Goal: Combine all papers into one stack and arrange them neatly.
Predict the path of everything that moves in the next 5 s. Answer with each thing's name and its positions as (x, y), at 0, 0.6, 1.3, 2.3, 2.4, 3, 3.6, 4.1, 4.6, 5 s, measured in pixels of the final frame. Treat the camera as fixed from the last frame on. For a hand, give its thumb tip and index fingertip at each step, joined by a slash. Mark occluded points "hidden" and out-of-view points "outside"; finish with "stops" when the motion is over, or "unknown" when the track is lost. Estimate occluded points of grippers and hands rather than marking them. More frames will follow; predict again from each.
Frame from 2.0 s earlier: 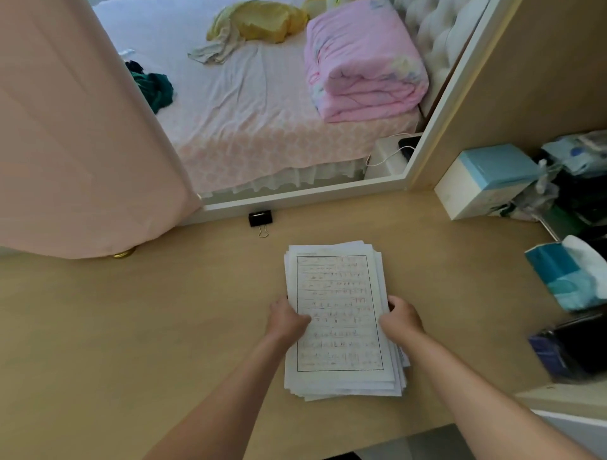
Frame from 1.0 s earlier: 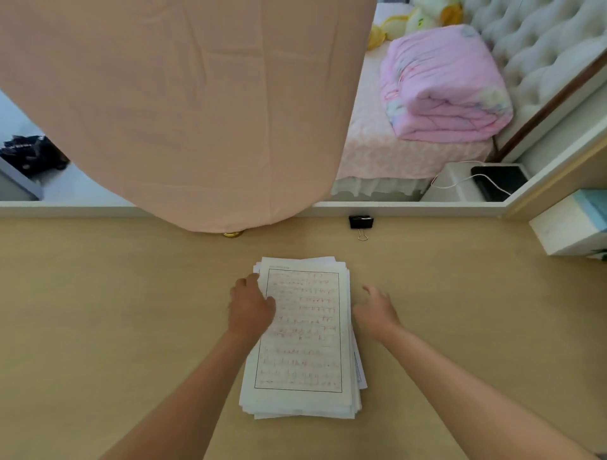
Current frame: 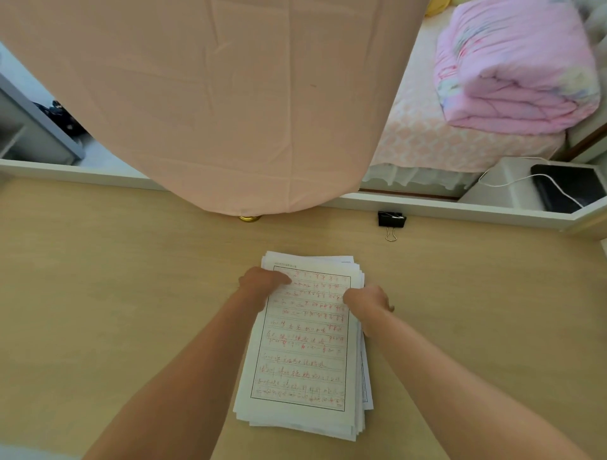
stack of handwritten papers: (305, 341) (301, 350) (293, 338) (298, 329) (298, 330) (273, 345) (305, 344) (304, 370) stops
black binder clip: (391, 220) (391, 220) (391, 220) (391, 293) (389, 304) hidden hidden hidden hidden hidden
left hand: (294, 284)/(278, 281) (285, 303)/(281, 290) (277, 292)/(270, 272) (284, 283)/(284, 257) (285, 284)/(286, 256) (293, 301)/(300, 280) (227, 334)/(210, 319) (205, 334)/(208, 330) (204, 320)/(203, 308) (226, 327)/(212, 313)
right hand: (350, 298)/(350, 297) (343, 309)/(344, 305) (333, 309)/(334, 299) (406, 325)/(400, 323) (397, 324)/(391, 307) (327, 311)/(329, 312) (374, 360)/(376, 334) (378, 364)/(375, 337) (377, 354)/(373, 327) (377, 354)/(374, 337)

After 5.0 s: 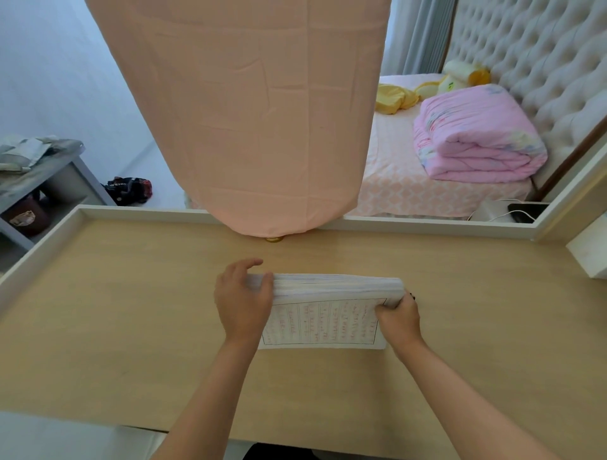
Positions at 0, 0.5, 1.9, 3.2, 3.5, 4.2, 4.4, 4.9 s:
stack of handwritten papers: (324, 311) (318, 312) (327, 275) (323, 276) (325, 276) (329, 280) (325, 281) (325, 285)
left hand: (269, 274)/(261, 262) (340, 300)/(374, 272) (288, 244)/(278, 229) (378, 252)/(366, 225) (383, 263)/(389, 233) (279, 268)/(281, 241) (288, 277)/(288, 253) (298, 274)/(302, 254)
right hand: (382, 310)/(377, 294) (380, 310)/(374, 294) (366, 279)/(372, 249) (362, 271)/(367, 252) (368, 266)/(376, 245) (371, 276)/(366, 253) (370, 280)/(366, 250) (370, 274)/(363, 253)

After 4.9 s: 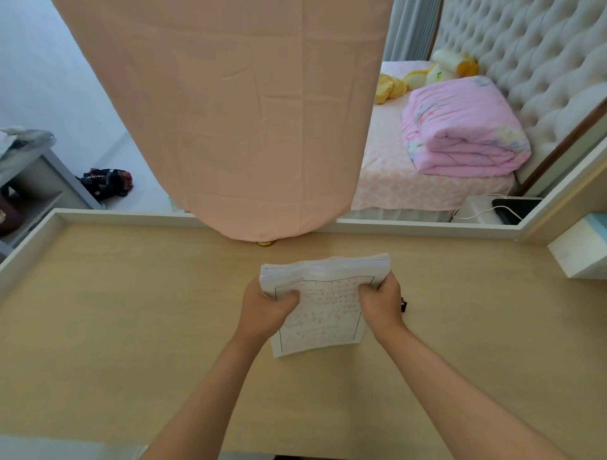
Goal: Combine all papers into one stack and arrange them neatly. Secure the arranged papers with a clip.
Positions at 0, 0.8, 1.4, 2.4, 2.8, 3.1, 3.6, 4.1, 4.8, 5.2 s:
stack of handwritten papers: (322, 304) (328, 307) (309, 311) (312, 308) (312, 311) (310, 309) (308, 314) (314, 310) (314, 311) (310, 315)
black binder clip: (403, 304) (403, 304) (403, 304) (403, 304) (403, 304) (403, 304) (403, 304) (403, 304) (371, 243) (304, 272)
left hand: (295, 293)/(298, 275) (264, 307)/(270, 291) (264, 310)/(251, 290) (333, 284)/(325, 258) (286, 301)/(281, 291) (282, 302)/(277, 293) (283, 304)/(277, 296) (298, 301)/(292, 296) (301, 303)/(297, 298) (295, 307)/(290, 300)
right hand: (366, 289)/(359, 270) (354, 279)/(362, 277) (356, 318)/(359, 294) (364, 311)/(358, 299) (364, 311)/(359, 299) (363, 309)/(365, 291) (329, 295)/(330, 285) (411, 278)/(396, 265) (382, 232)/(383, 231) (296, 284)/(303, 259)

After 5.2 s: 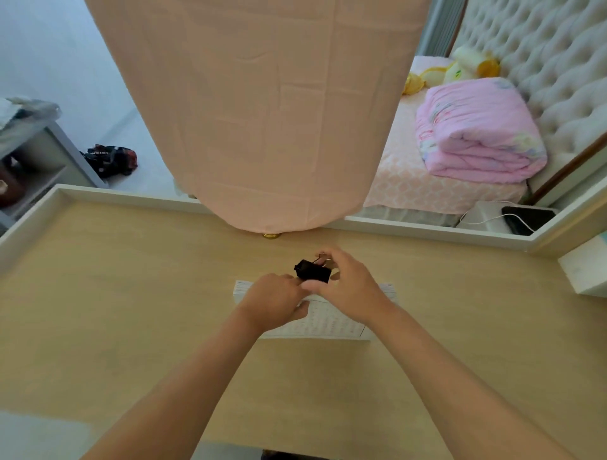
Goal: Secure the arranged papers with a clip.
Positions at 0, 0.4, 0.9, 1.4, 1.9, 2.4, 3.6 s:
black binder clip: (313, 271) (320, 261) (329, 285) (322, 287) (323, 282) (320, 278) (279, 298)
left hand: (300, 306)/(296, 298) (306, 296)/(305, 287) (305, 294)/(299, 292) (303, 291)/(297, 290) (304, 285)/(295, 278) (301, 281)/(296, 275) (285, 317)/(285, 318)
right hand: (305, 283)/(313, 257) (319, 280)/(328, 243) (336, 285)/(337, 277) (325, 288)/(325, 279) (327, 296)/(320, 263) (323, 293)/(312, 257) (343, 325)/(341, 322)

